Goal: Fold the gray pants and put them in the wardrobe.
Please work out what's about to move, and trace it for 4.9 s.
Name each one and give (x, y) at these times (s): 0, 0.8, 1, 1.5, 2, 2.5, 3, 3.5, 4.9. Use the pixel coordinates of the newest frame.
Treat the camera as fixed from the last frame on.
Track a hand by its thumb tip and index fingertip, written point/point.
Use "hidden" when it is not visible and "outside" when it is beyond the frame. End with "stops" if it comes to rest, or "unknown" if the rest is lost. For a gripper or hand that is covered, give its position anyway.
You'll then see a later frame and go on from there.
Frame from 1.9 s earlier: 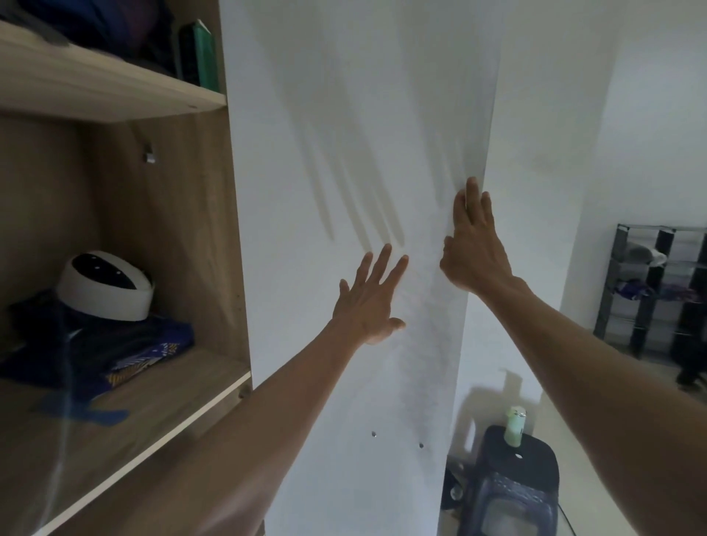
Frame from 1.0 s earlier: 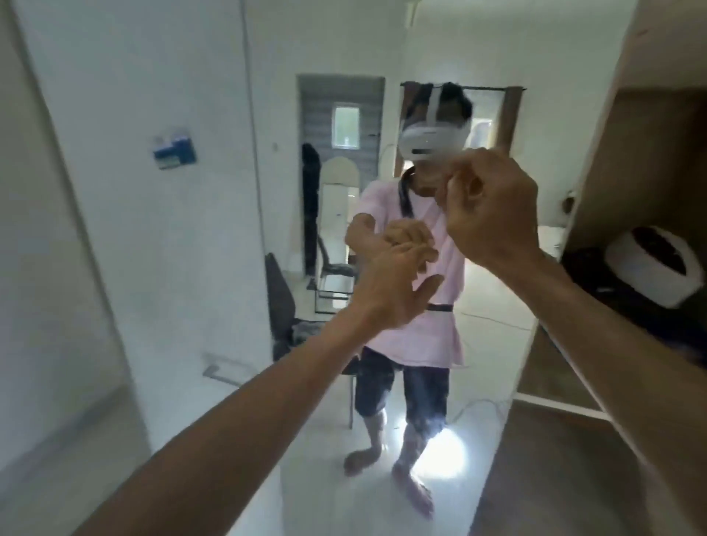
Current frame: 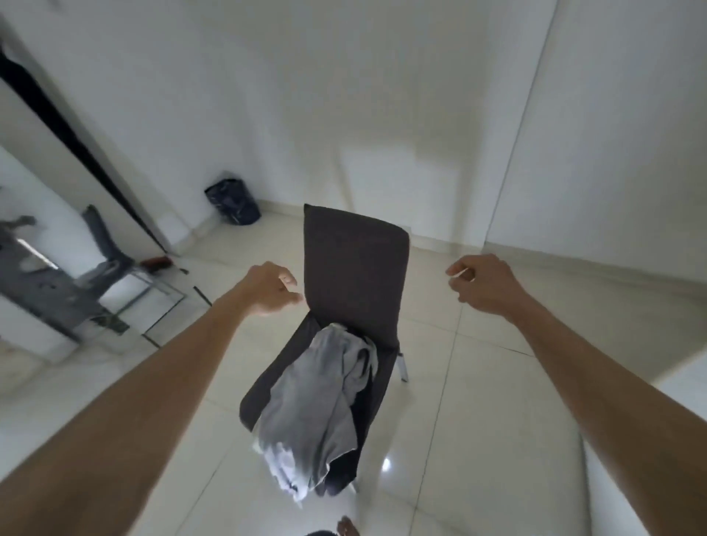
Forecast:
gray sweatpants: (315, 407) (315, 407) (315, 407) (307, 402) (276, 414) (133, 440) outside (13, 353) (40, 341)
left hand: (302, 299)/(295, 290) (272, 330)/(272, 325) (271, 352)/(274, 349) (294, 375)/(289, 372) (270, 362)/(274, 371) (50, 281)/(56, 289) (3, 305)/(52, 249) outside outside
right hand: (453, 281)/(448, 278) (349, 340)/(341, 342) (331, 369)/(330, 373) (316, 393)/(323, 391) (290, 397)/(329, 371) (201, 369)/(212, 361) outside outside/(113, 280) (122, 293)/(113, 290)

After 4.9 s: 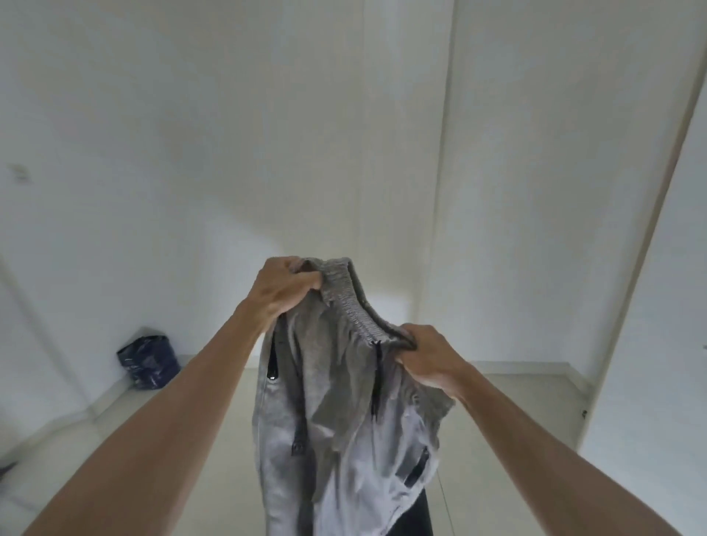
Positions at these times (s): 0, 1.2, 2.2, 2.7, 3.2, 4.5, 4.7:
gray sweatpants: (342, 403) (324, 413) (352, 431) (338, 456) (352, 500) (371, 532) (370, 522)
left hand: (322, 284)/(318, 283) (308, 275)/(301, 299) (330, 281)/(348, 282) (307, 317)/(305, 329) (320, 360)/(304, 394) (342, 475)/(341, 489) (344, 455)/(344, 466)
right hand: (400, 352)/(392, 352) (370, 274)/(376, 279) (376, 330)/(378, 297) (359, 314)/(371, 322) (393, 364)/(399, 377) (393, 478)/(391, 486) (390, 458)/(388, 460)

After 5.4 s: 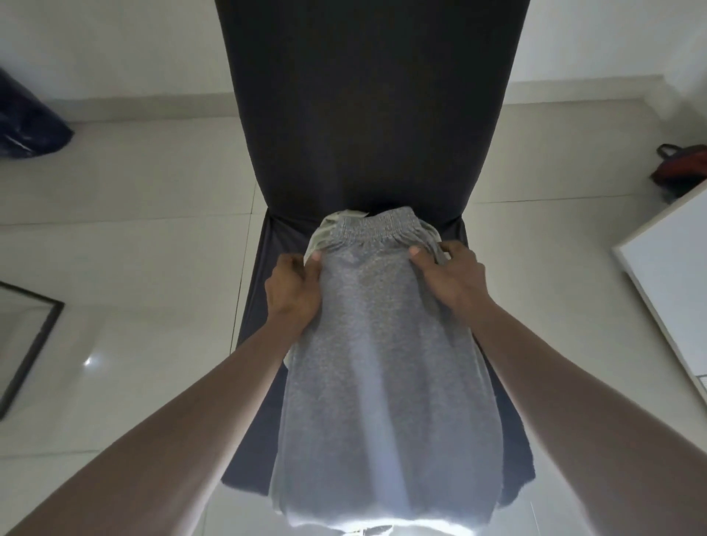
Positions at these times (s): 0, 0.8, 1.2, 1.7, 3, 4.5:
gray sweatpants: (384, 376) (391, 428) (387, 436) (385, 431) (383, 442) hidden
left hand: (316, 250)/(305, 263) (298, 507)/(289, 506) (269, 512)/(271, 506) (288, 517)/(279, 516) outside unknown
right hand: (415, 245)/(434, 244) (483, 502)/(504, 490) (479, 508)/(495, 501) outside/(455, 508) outside/(422, 519) unknown

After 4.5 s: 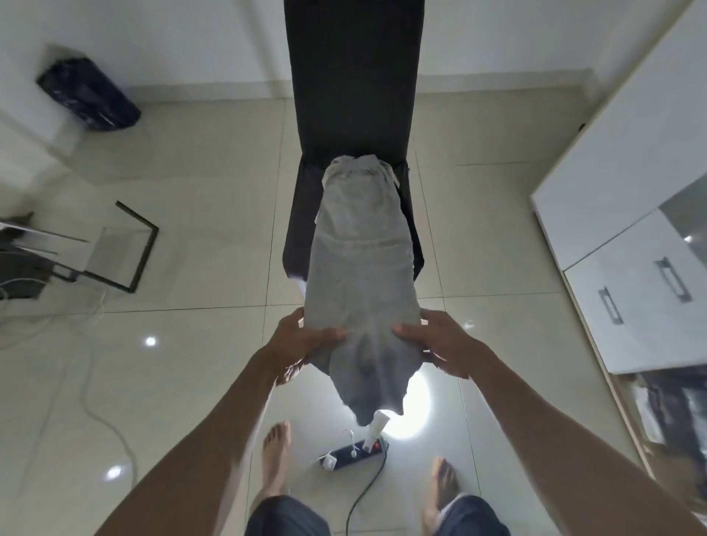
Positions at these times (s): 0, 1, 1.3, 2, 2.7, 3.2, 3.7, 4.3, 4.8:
gray sweatpants: (362, 282) (362, 285) (363, 293) (412, 253) (349, 164) (360, 190) (361, 218) (359, 221) (361, 231)
left hand: (344, 336)/(337, 316) (350, 360)/(339, 353) (363, 373)/(339, 346) (400, 386)/(356, 293) (328, 134)/(323, 152) (342, 160)/(338, 170) (340, 173)/(332, 175) (327, 252)/(314, 248) (318, 286)/(316, 282)
right hand: (394, 324)/(389, 318) (380, 353)/(398, 318) (396, 396)/(408, 345) (457, 372)/(414, 322) (357, 119)/(369, 145) (370, 152)/(369, 163) (367, 166)/(375, 168) (376, 240)/(390, 246) (394, 284)/(399, 290)

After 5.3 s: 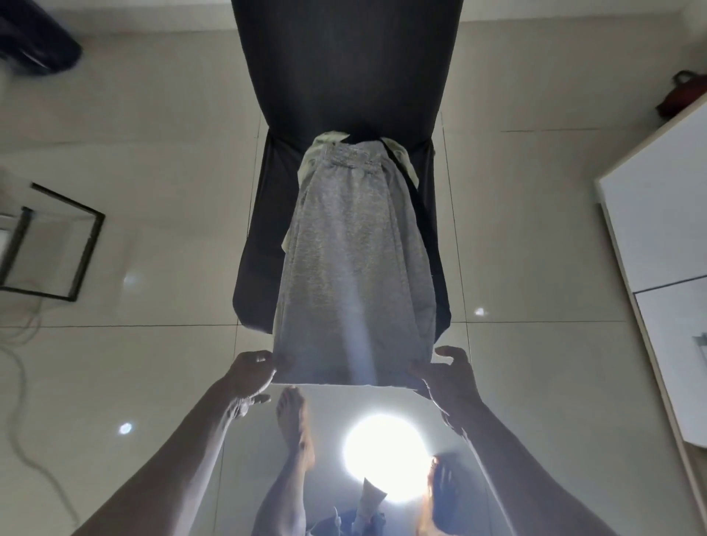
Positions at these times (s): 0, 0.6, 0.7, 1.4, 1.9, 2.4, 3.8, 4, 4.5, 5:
gray sweatpants: (353, 271) (361, 191) (355, 173) (356, 183) (354, 171) (357, 190) (351, 169) (351, 173) (482, 123) outside
left hand: (293, 354)/(285, 367) (287, 211)/(282, 198) (289, 160)/(285, 155) (301, 128)/(298, 149) (333, 164)/(330, 156) (310, 198)/(293, 182) (308, 147)/(313, 177) (312, 152)/(310, 176) (417, 83)/(414, 102) outside
right hand: (406, 365)/(434, 351) (428, 216)/(433, 199) (417, 155)/(427, 165) (412, 133)/(419, 153) (364, 170)/(370, 150) (375, 205)/(385, 180) (406, 148)/(398, 178) (391, 158)/(402, 189) (553, 139)/(545, 161) outside

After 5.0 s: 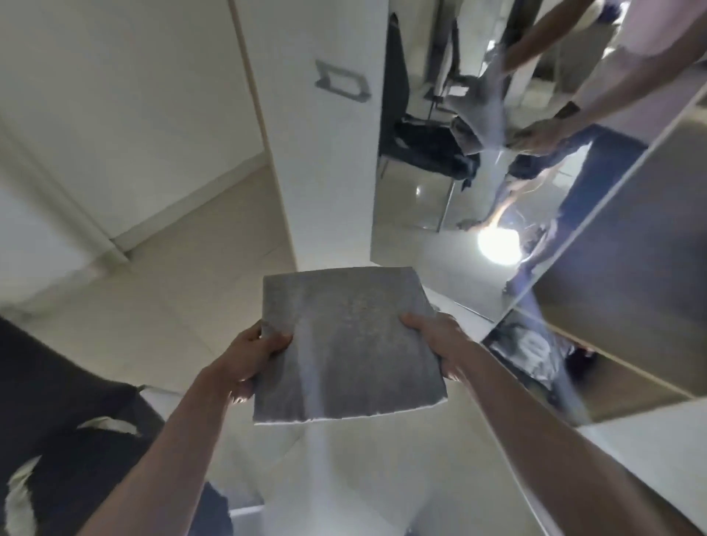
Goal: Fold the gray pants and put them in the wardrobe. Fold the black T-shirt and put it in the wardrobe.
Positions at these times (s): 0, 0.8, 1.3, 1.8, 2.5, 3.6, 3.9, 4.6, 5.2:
gray sweatpants: (347, 345) (671, 368) (682, 302) (630, 279) (637, 248) (667, 247) stops
left hand: (291, 340)/(293, 334) (575, 326)/(571, 326) (616, 273)/(603, 271) (586, 248)/(577, 240) (589, 225)/(583, 220) (628, 229)/(613, 222) (661, 233)/(639, 223) (500, 192)/(478, 188) (242, 500)/(218, 478)
right hand: (394, 321)/(398, 326) outside outside (665, 274)/(667, 278) (671, 245)/(688, 247) (677, 260)/(700, 253) (695, 265)/outside (680, 245)/(683, 235) (504, 382)/(484, 347)

